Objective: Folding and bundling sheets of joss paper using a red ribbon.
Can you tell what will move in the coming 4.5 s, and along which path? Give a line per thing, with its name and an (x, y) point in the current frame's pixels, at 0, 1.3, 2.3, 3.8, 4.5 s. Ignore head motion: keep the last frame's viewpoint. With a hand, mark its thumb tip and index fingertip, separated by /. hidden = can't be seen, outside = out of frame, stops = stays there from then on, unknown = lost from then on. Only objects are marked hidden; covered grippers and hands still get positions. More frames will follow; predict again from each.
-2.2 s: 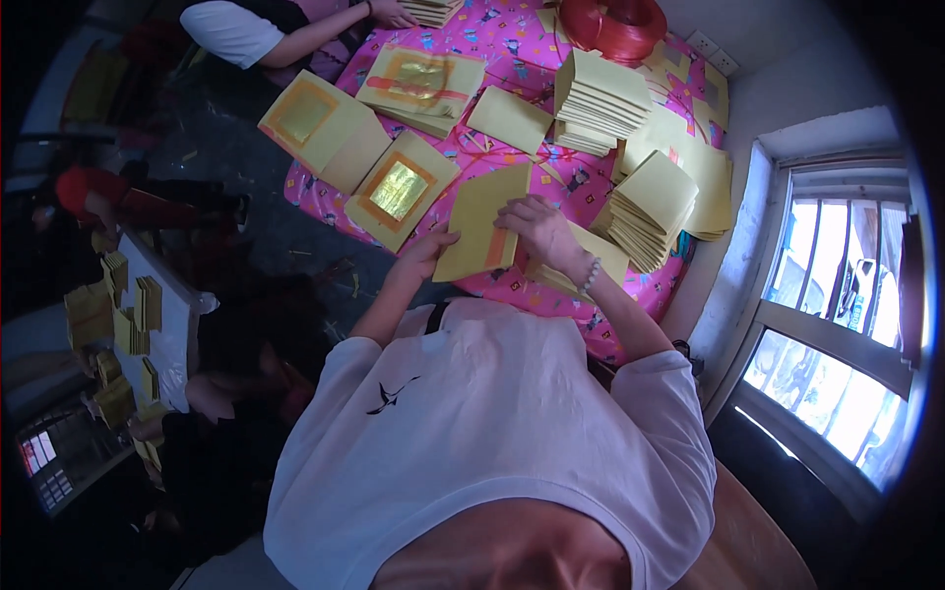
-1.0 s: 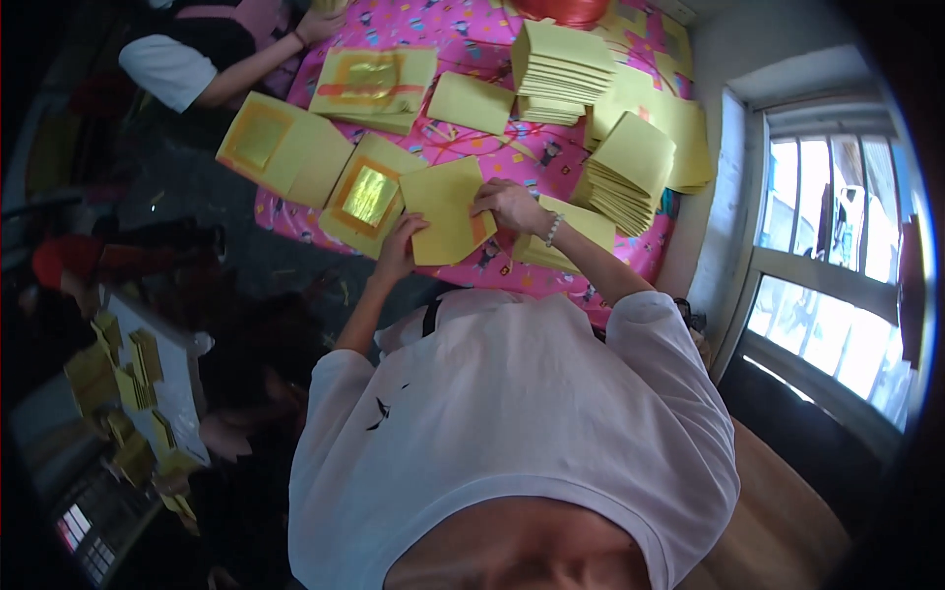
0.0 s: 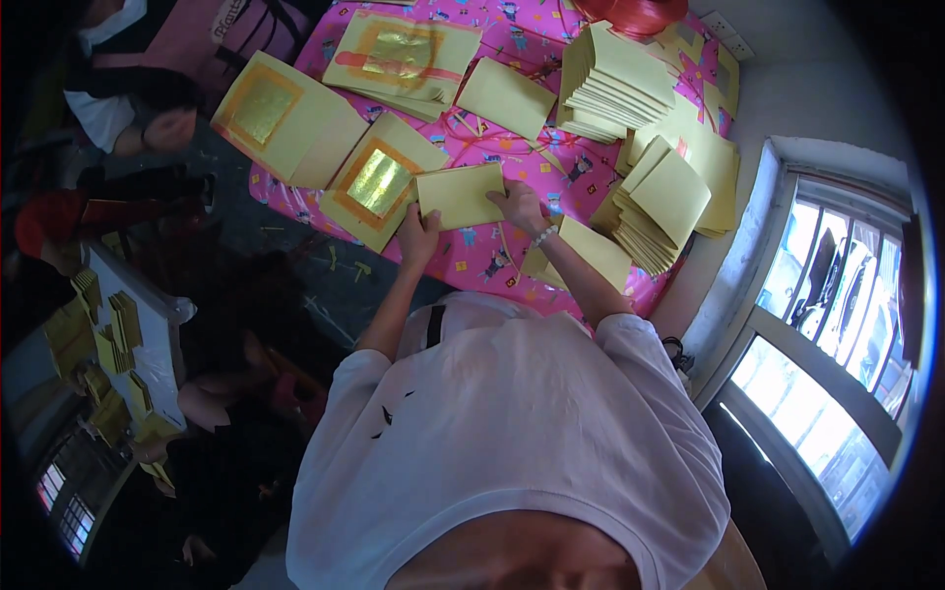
folded yellow joss paper sheet: (461, 196) (454, 191) (458, 188) (577, 252) (574, 259)
left hand: (440, 211)/(426, 212) (457, 221)/(447, 204) (454, 221)/(441, 201) (543, 241)/(541, 212) (557, 270)/(572, 244)
right hand: (487, 195)/(494, 187) (483, 197)/(506, 184) (469, 219)/(479, 212) (602, 277)/(616, 276) (596, 281)/(614, 276)

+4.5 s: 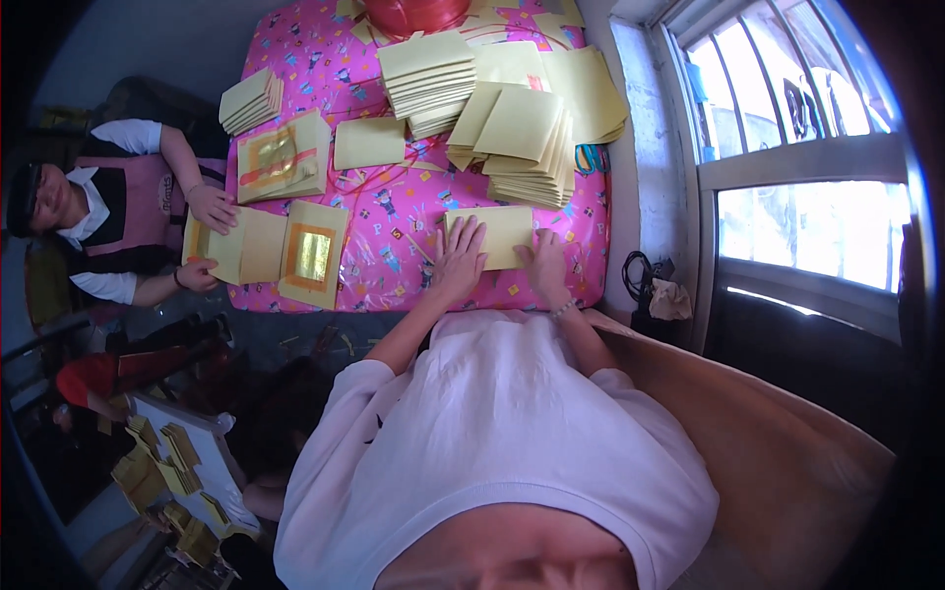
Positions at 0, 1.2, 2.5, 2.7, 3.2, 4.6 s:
tall stack of folded joss paper: (517, 137) (514, 136) (531, 145) (528, 145) (536, 142) (543, 147)
left hand: (483, 255)/(480, 225) (466, 162)/(460, 148) (527, 184)/(517, 182) (490, 145)/(467, 139) (519, 137)/(499, 118) (532, 156)/(548, 135)
right hand: (524, 245)/(538, 230) (486, 154)/(499, 119) (546, 157)/(570, 129) (546, 156)/(571, 126) (544, 153)/(570, 127) (584, 143)/(591, 132)

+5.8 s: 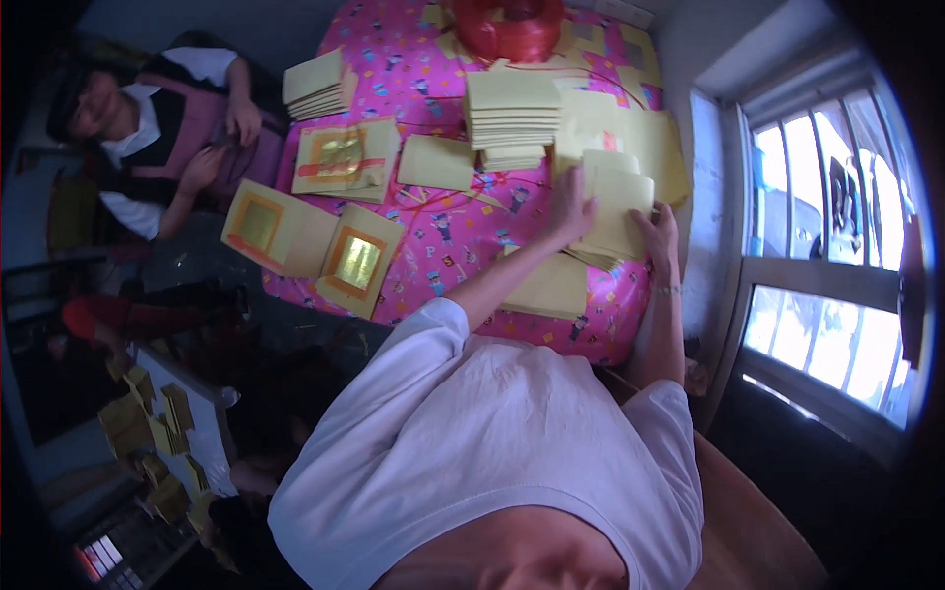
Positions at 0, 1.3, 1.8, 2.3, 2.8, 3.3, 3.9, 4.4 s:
bunch of flat yellow sheets: (656, 152) (656, 152) (652, 156) (646, 141) (637, 132) (639, 82) (592, 114) (592, 114)
left hand: (596, 201)/(587, 170) (615, 194)/(615, 169) (615, 216)/(622, 201) (610, 213)/(616, 199) (609, 216)/(616, 202) stops
right hand: (636, 212)/(648, 203) (627, 201)/(638, 204) (645, 206)/(652, 208) (641, 190)/(654, 186) (655, 188)/(663, 176) (653, 138)/(665, 127) (626, 227)/(635, 224) (645, 195)/(643, 197)

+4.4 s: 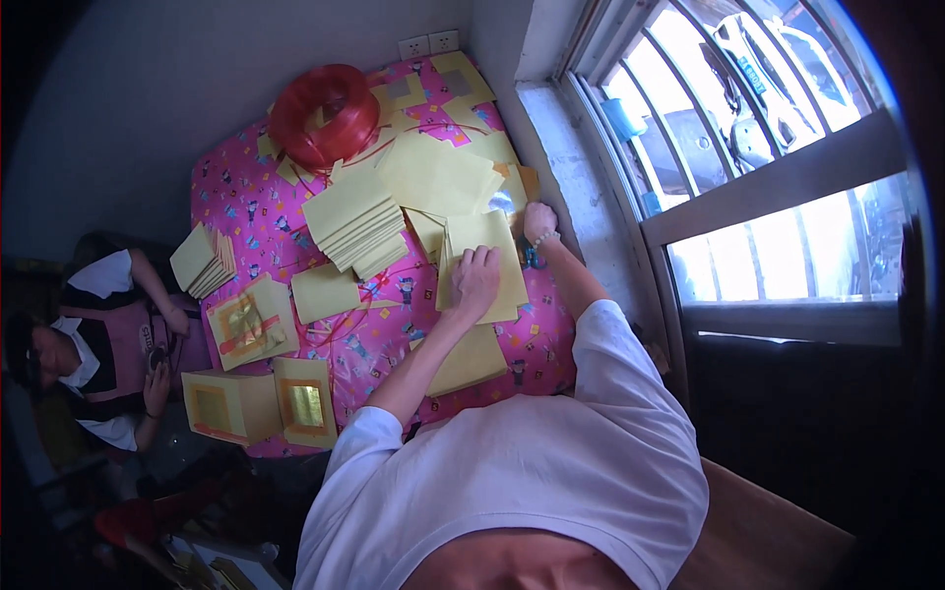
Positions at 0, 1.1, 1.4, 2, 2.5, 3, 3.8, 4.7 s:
length of red ribbon: (537, 236) (544, 66) (597, 46) (705, 16) outside (349, 212) (469, 489) (320, 393)
left hand: (494, 266)/(495, 255) (497, 261)/(495, 250) (491, 253)/(490, 244) (478, 250)/(481, 236) (472, 242)/(474, 226) (186, 302)/(286, 173) (278, 365)/(273, 362) (310, 402)/(325, 375)
right hand: (530, 212)/(530, 215) (576, 53)/(573, 63) (636, 34)/(624, 46) (743, 11)/(726, 9) unknown

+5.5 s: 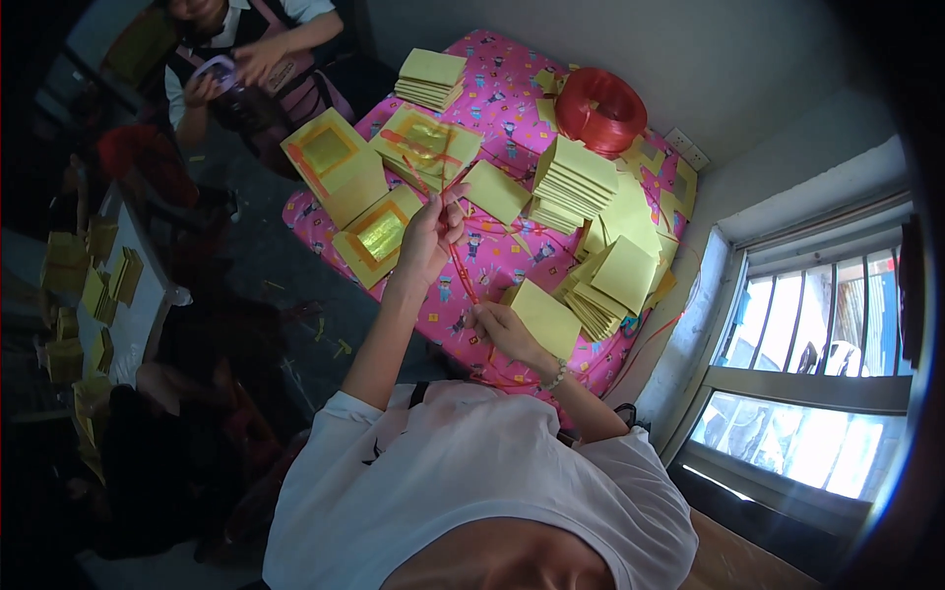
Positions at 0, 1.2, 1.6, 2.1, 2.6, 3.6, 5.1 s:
length of red ribbon: (455, 258) (439, 255) (436, 252) (441, 236) (462, 204) (520, 113) (539, 6)
left hand: (432, 189)/(466, 188) (443, 223)/(456, 232) (445, 232)/(444, 243) (448, 238)/(444, 249) (470, 188)/(476, 205) (517, 99)/(525, 110) outside
right hand: (478, 305)/(470, 326) (493, 252)/(501, 243) (458, 253)/(462, 250) (593, 132)/(595, 136) (561, 125)/(555, 132) (540, 171)/(571, 161) (542, 123)/(558, 114)

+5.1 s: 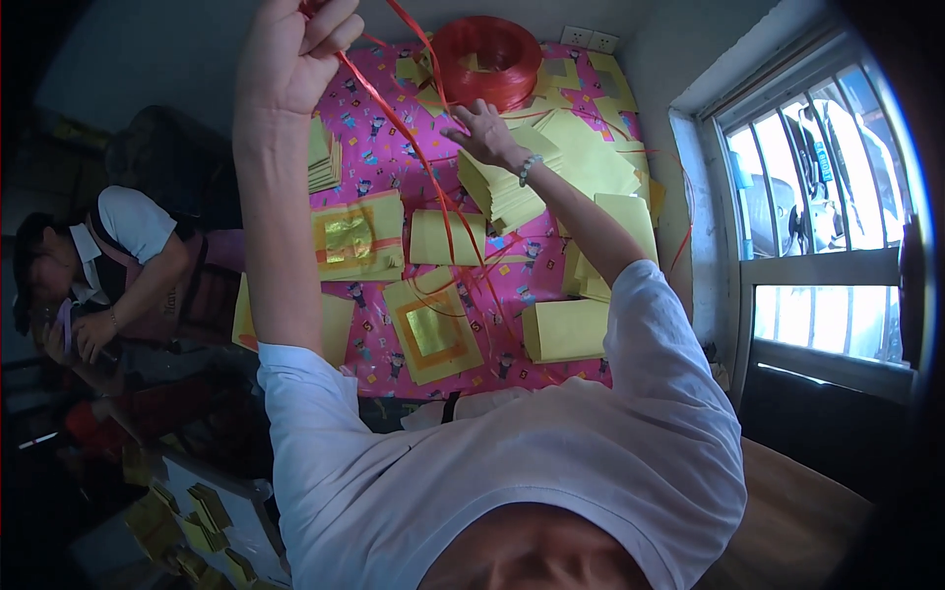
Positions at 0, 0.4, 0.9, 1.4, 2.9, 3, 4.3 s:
length of red ribbon: (347, 62) (454, 128) (402, 91) (290, 50) (483, 320) (493, 325) (467, 453)
left hand: outside (457, 133)/(462, 135) (420, 85)/(439, 93) unknown
right hand: (444, 136)/(450, 110) (458, 88)/(456, 111) (470, 189)/(490, 144) (472, 183)/(494, 142) (574, 264)/(574, 294) (585, 275)/(585, 305) (467, 403)/(486, 381)

